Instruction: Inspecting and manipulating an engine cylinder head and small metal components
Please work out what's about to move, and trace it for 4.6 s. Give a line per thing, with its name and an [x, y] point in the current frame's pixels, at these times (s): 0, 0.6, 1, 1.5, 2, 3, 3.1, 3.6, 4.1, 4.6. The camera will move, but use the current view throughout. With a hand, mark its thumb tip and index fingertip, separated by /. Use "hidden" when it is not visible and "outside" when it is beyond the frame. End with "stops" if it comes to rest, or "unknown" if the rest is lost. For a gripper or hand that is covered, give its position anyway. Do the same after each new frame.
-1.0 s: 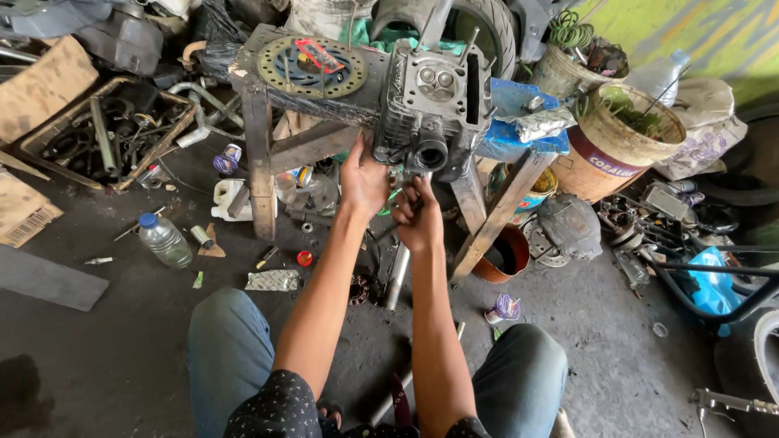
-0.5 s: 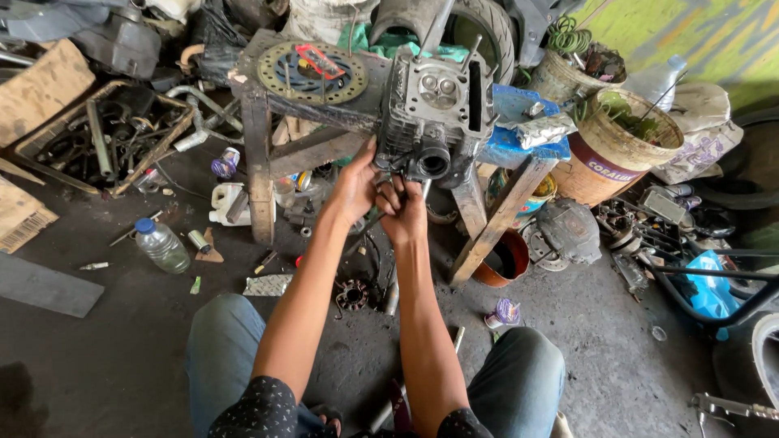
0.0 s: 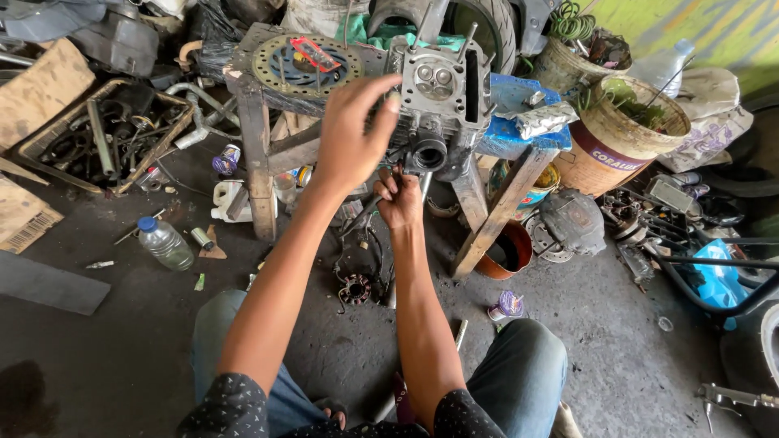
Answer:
dark metal T-handle socket wrench: [368, 211] [380, 216] [389, 220] [386, 224] [371, 204] hidden hidden hidden hidden hidden
left hand: [397, 104]/[401, 77] [430, 117]/[438, 86] [433, 121]/[438, 82] [433, 120]/[438, 83] [430, 119]/[437, 84] [430, 119]/[438, 83] [431, 118]/[439, 83] [427, 119]/[437, 84] [418, 122]/[437, 85] [421, 124]/[438, 88]

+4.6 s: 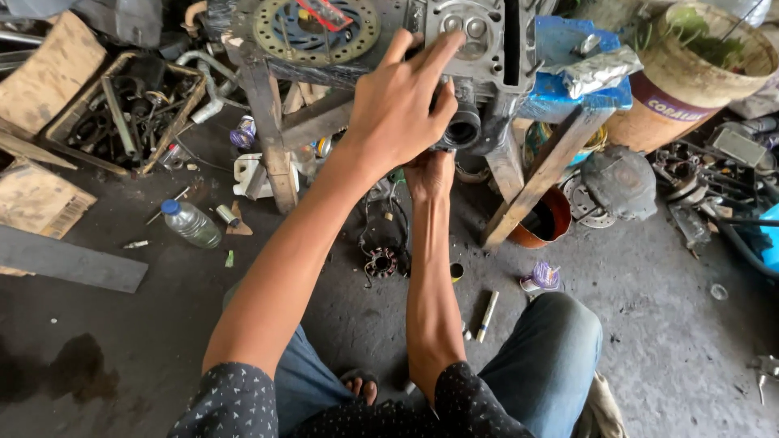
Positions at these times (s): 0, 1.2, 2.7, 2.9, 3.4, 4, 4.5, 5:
dark metal T-handle socket wrench: hidden [384, 173] [390, 201] [384, 197] [377, 198] [396, 209] [399, 207] [421, 212]
left hand: [439, 80]/[459, 31] [446, 74]/[461, 45] [445, 83]/[460, 44] [441, 83]/[457, 51] [443, 82]/[458, 49] [442, 84]/[456, 47] [377, 155]/[364, 127] [391, 191]/[395, 175]
right hand: [419, 143]/[427, 136] [414, 152]/[426, 138] [432, 125]/[419, 127] [421, 147]/[418, 138] [433, 137]/[427, 142] [432, 133]/[428, 145] [418, 150]/[406, 149] [426, 187]/[412, 195]

